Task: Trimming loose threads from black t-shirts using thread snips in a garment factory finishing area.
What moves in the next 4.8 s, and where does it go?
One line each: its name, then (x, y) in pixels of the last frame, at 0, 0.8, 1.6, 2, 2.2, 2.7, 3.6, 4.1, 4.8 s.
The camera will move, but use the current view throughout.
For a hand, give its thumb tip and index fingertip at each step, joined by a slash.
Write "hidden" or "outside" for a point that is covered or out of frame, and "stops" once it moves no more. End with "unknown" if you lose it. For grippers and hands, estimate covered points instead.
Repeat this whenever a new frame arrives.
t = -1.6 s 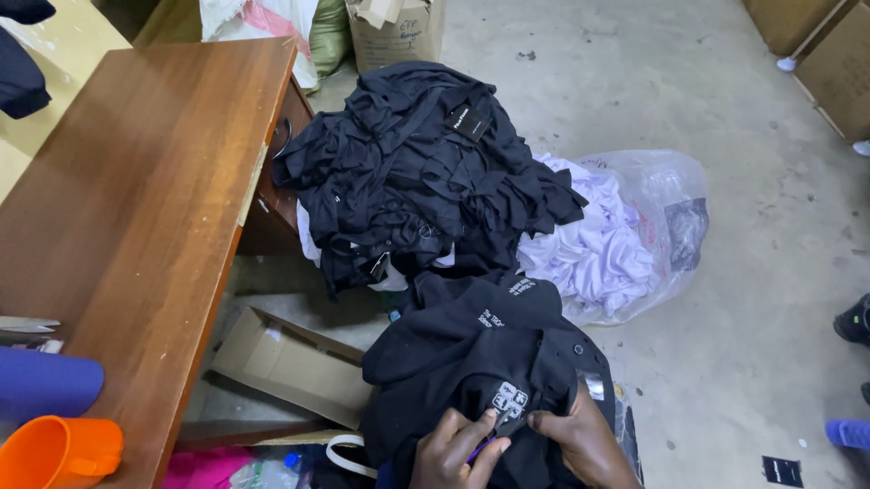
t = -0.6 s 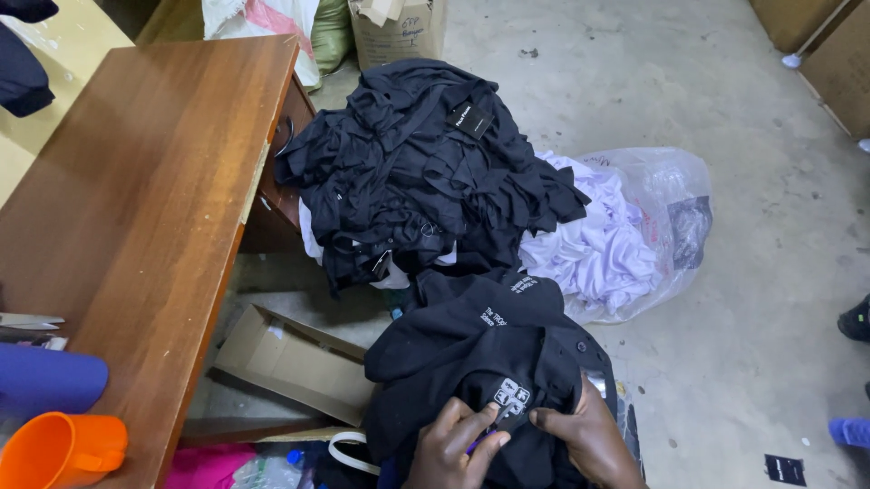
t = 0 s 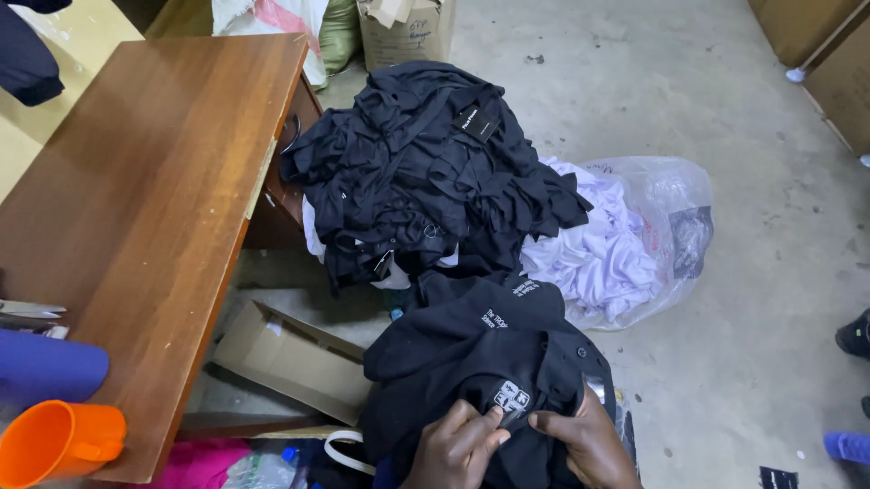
purple thread snips: (498, 425) (488, 428) (492, 425) (487, 422) (490, 419) (489, 413) (496, 413) (483, 431) (489, 441)
left hand: (504, 433)/(501, 413) (497, 428)/(490, 408) (498, 435)/(500, 406) (488, 435)/(492, 403) (497, 428)/(497, 402) (494, 424)/(491, 397) (495, 422)/(495, 403) (503, 437)/(496, 411) (513, 442)/(506, 421)

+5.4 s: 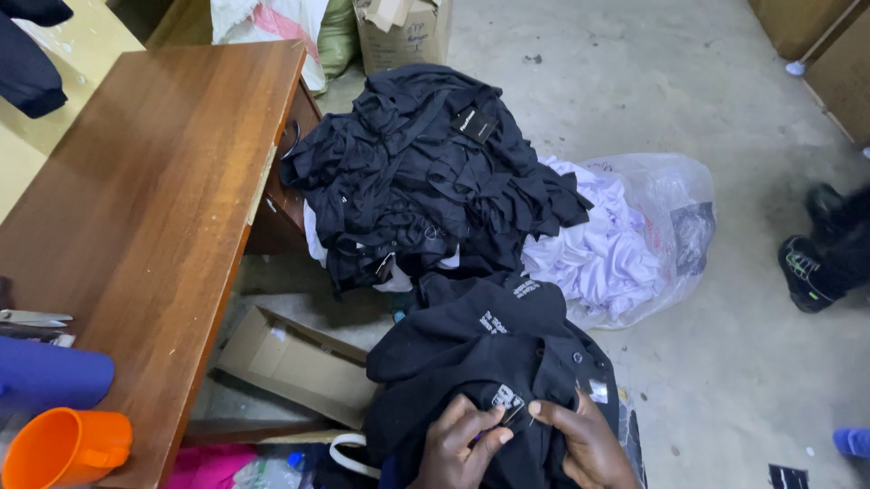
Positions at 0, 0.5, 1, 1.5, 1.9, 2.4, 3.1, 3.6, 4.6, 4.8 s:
black polo shirt with white icipe logo: (495, 402) (493, 403) (492, 405) (499, 404) (499, 397) (493, 386) (489, 377) (494, 382) stops
purple thread snips: (495, 428) (493, 429) (499, 424) (478, 425) (479, 393) (520, 477) (476, 423) (473, 389) (474, 398) (474, 398)
left hand: (507, 433)/(504, 410) (507, 430)/(498, 409) (510, 427)/(499, 408) (483, 392)/(489, 376) (500, 412)/(498, 386) (541, 472)/(548, 449) (507, 411)/(510, 383) (483, 394)/(471, 343) (486, 410)/(494, 381) (489, 413)/(495, 381)
right hand: (534, 396)/(538, 361) (533, 396)/(538, 366) (531, 403)/(531, 367) (522, 425)/(523, 380) (535, 400)/(513, 361) (539, 372)/(530, 345) (544, 366)/(531, 350) (526, 388)/(529, 349) (525, 383)/(524, 349) (526, 384)/(522, 354)

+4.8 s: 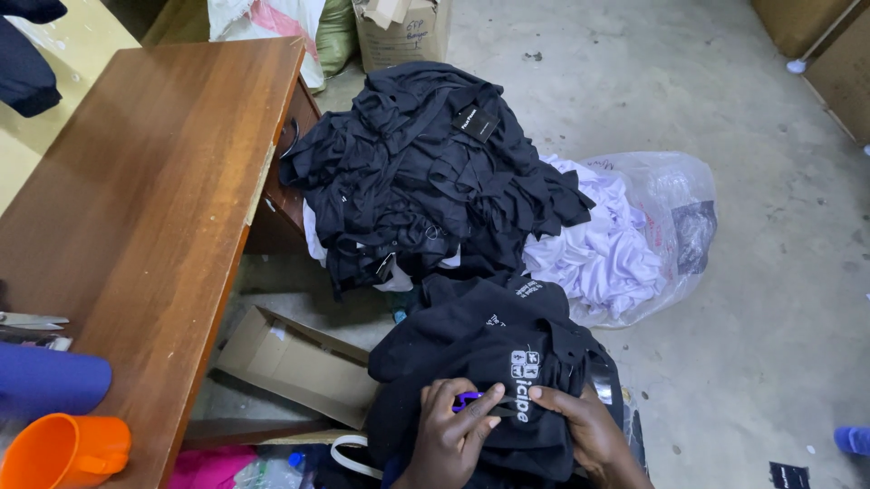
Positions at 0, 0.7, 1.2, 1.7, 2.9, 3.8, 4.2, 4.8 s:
right hand: (531, 386)/(526, 354) (527, 393)/(518, 369) (531, 394)/(525, 361) (532, 390)/(542, 347) (530, 390)/(538, 352) (528, 396)/(534, 357) (530, 394)/(538, 354) (527, 395)/(528, 356)

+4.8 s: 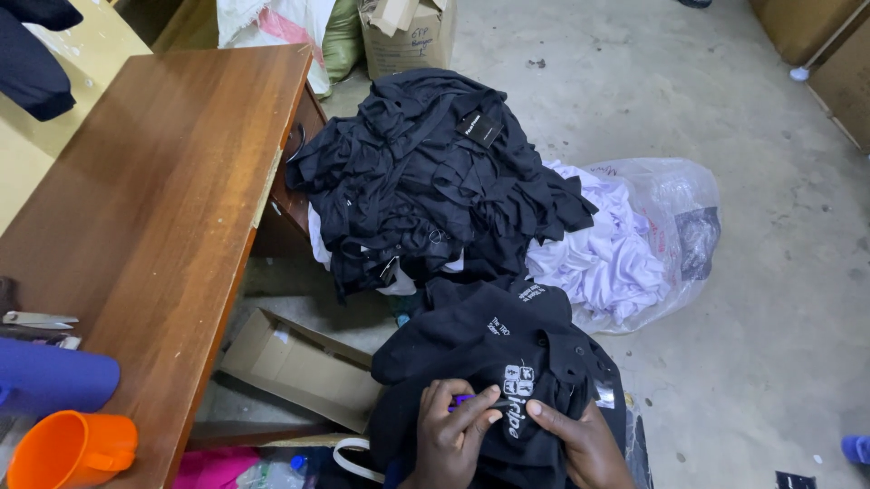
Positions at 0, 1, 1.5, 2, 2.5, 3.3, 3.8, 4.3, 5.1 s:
purple thread snips: (472, 402) (479, 409) (475, 413) (475, 419) (478, 419) (477, 417) (475, 448) (475, 440) (484, 427)
left hand: (496, 411)/(498, 387) (513, 422)/(507, 396) (503, 427)/(497, 398) (500, 434)/(499, 404) (507, 432)/(504, 407) (505, 420)/(501, 406) (507, 449)/(493, 417) (503, 436)/(492, 410) (511, 423)/(496, 396)
right hand: (530, 397)/(531, 360) (537, 392)/(542, 357) (542, 389)/(542, 355) (539, 384)/(543, 353) (537, 386)/(541, 354) (543, 390)/(548, 355) (537, 420)/(552, 374) (523, 376)/(534, 345) (520, 383)/(534, 351)

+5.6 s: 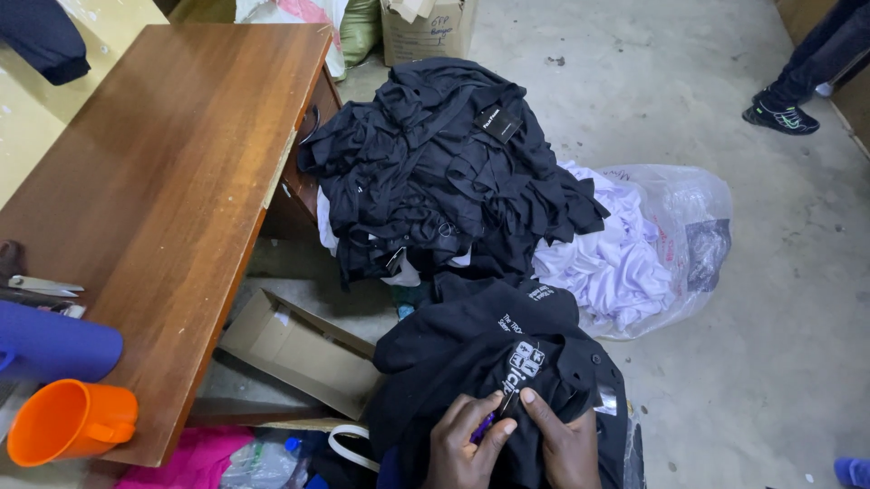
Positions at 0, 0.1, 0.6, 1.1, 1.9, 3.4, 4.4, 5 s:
right hand: (525, 389)/(539, 354) (525, 392)/(549, 352) (527, 390)/(547, 353) (528, 391)/(544, 356) (525, 396)/(540, 362) (525, 399)/(537, 367) (526, 399)/(535, 372) (524, 406)/(545, 365)

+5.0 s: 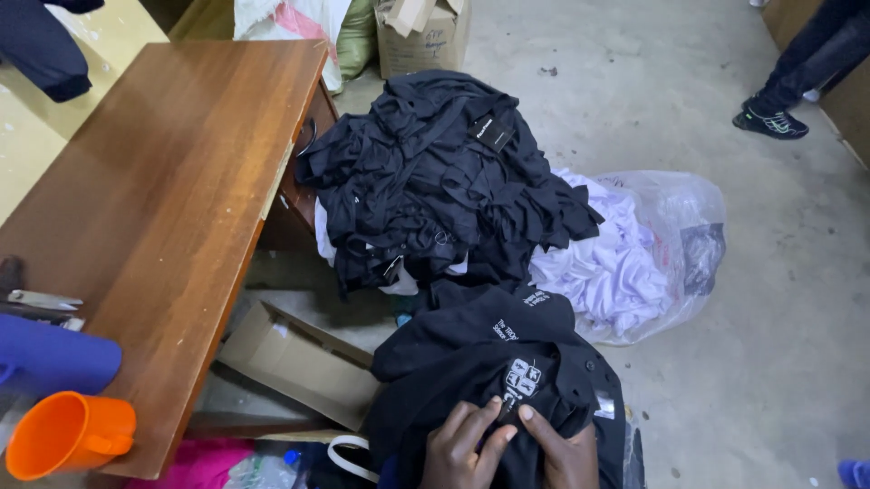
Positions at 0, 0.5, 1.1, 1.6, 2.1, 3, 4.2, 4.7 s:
black polo shirt with white icipe logo: (502, 399) (504, 399) (504, 400) (503, 399) (515, 385) (514, 401) (507, 400) (506, 400)
purple thread snips: (495, 424) (493, 427) (499, 423) (481, 426) (460, 382) hidden (483, 422) (483, 422)
left hand: (512, 426)/(500, 403) (514, 427)/(502, 402) (512, 428)/(501, 405) (507, 424)/(499, 399) (501, 370)/(506, 359) (516, 388)/(510, 385) (506, 418)/(499, 396) (507, 415)/(501, 396)
right hand: (520, 407)/(541, 366) (521, 406)/(536, 371) (520, 409)/(536, 374) (519, 415)/(540, 372) (540, 397)/(540, 352) (541, 399)/(537, 364) (535, 403)/(535, 373) (534, 405)/(533, 374)

